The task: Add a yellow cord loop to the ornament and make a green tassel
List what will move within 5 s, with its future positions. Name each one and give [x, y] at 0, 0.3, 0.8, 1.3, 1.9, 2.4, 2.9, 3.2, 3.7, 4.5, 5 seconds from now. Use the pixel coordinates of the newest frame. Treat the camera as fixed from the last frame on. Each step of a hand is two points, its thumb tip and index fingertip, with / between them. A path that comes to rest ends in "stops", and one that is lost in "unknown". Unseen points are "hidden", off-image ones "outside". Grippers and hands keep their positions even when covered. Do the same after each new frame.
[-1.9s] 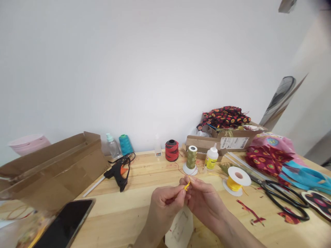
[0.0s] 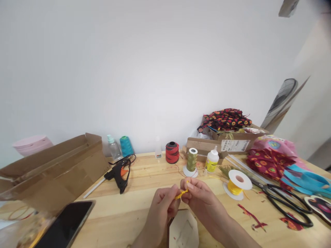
octagonal wooden ornament: [184, 230] [186, 234] [185, 236] [187, 235] [185, 235] [184, 233] [183, 231] [183, 231] [184, 230] [178, 217] [179, 224]
yellow cord loop: [181, 194] [180, 199] [182, 197] [183, 190] [183, 190] [184, 190] [184, 196] [186, 195] [186, 196] [177, 187] [175, 191]
left hand: [176, 185]/[168, 210] [181, 189]/[187, 201] [184, 191]/[188, 204] [183, 187]/[187, 200] [182, 194]/[186, 203] [183, 194]/[187, 203] [182, 199]/[186, 208] [182, 196]/[189, 202] [183, 197]/[190, 201] [176, 190]/[183, 191] [177, 189]/[183, 194]
right hand: [189, 184]/[189, 190] [187, 182]/[188, 192] [185, 183]/[187, 195] [187, 179]/[188, 187] [186, 180]/[187, 189] [188, 183]/[190, 187] [187, 190]/[191, 186] [188, 190]/[191, 186] [190, 188]/[191, 182] [179, 185]/[177, 187] [183, 185]/[178, 193]

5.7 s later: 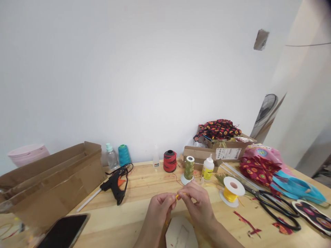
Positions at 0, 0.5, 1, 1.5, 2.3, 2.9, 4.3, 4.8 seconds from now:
left hand: [176, 195]/[171, 210] [177, 195]/[175, 207] [180, 196]/[184, 204] [181, 196]/[186, 199] [182, 197]/[186, 207] [181, 198]/[185, 208] [178, 197]/[181, 209] [177, 192]/[174, 207]

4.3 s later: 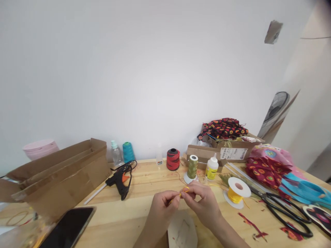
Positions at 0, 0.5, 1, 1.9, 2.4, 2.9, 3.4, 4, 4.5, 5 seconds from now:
octagonal wooden ornament: [183, 231] [184, 232] [184, 232] [184, 231] [186, 232] [182, 226] [179, 227] [181, 227] [180, 226] [181, 222]
yellow cord loop: [182, 192] [183, 194] [184, 193] [182, 193] [181, 194] [175, 192] [178, 194] [179, 193] stops
left hand: [180, 195]/[183, 206] [179, 190]/[176, 205] [181, 193]/[183, 199] [180, 193]/[179, 200] [180, 193]/[179, 201] [180, 192]/[182, 191] [179, 194]/[182, 197] [181, 194]/[182, 196] [180, 194]/[180, 197] [180, 191]/[179, 196]

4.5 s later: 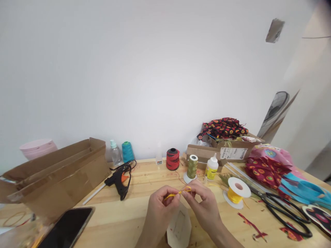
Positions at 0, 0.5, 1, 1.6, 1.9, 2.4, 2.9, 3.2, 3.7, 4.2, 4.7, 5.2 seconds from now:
left hand: [180, 195]/[180, 198] [180, 191]/[179, 196] [180, 191]/[179, 196] [176, 188]/[180, 198] [181, 191]/[183, 195] [182, 195]/[180, 202] [179, 192]/[177, 205] [181, 195]/[181, 200] [180, 193]/[179, 202] [179, 192]/[175, 204] [180, 193]/[184, 194] [179, 194]/[183, 200]

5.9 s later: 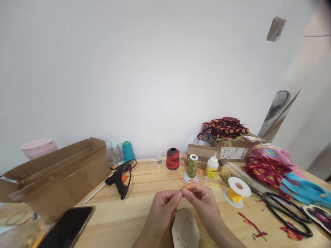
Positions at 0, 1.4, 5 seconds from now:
octagonal wooden ornament: [185, 229] [188, 220] hidden
yellow cord loop: [184, 190] [187, 189] [192, 190]
left hand: [182, 192]/[183, 207] [183, 197]/[180, 196] [188, 180]/[190, 179]
right hand: [183, 191]/[183, 196] [186, 185]/[193, 195] unknown

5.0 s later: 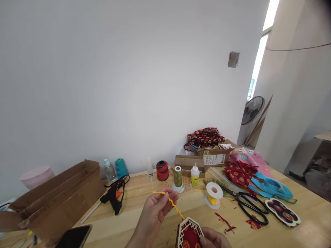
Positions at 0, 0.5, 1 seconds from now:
left hand: [167, 193]/[170, 192] [154, 195]/[169, 192] [161, 205]/[167, 201]

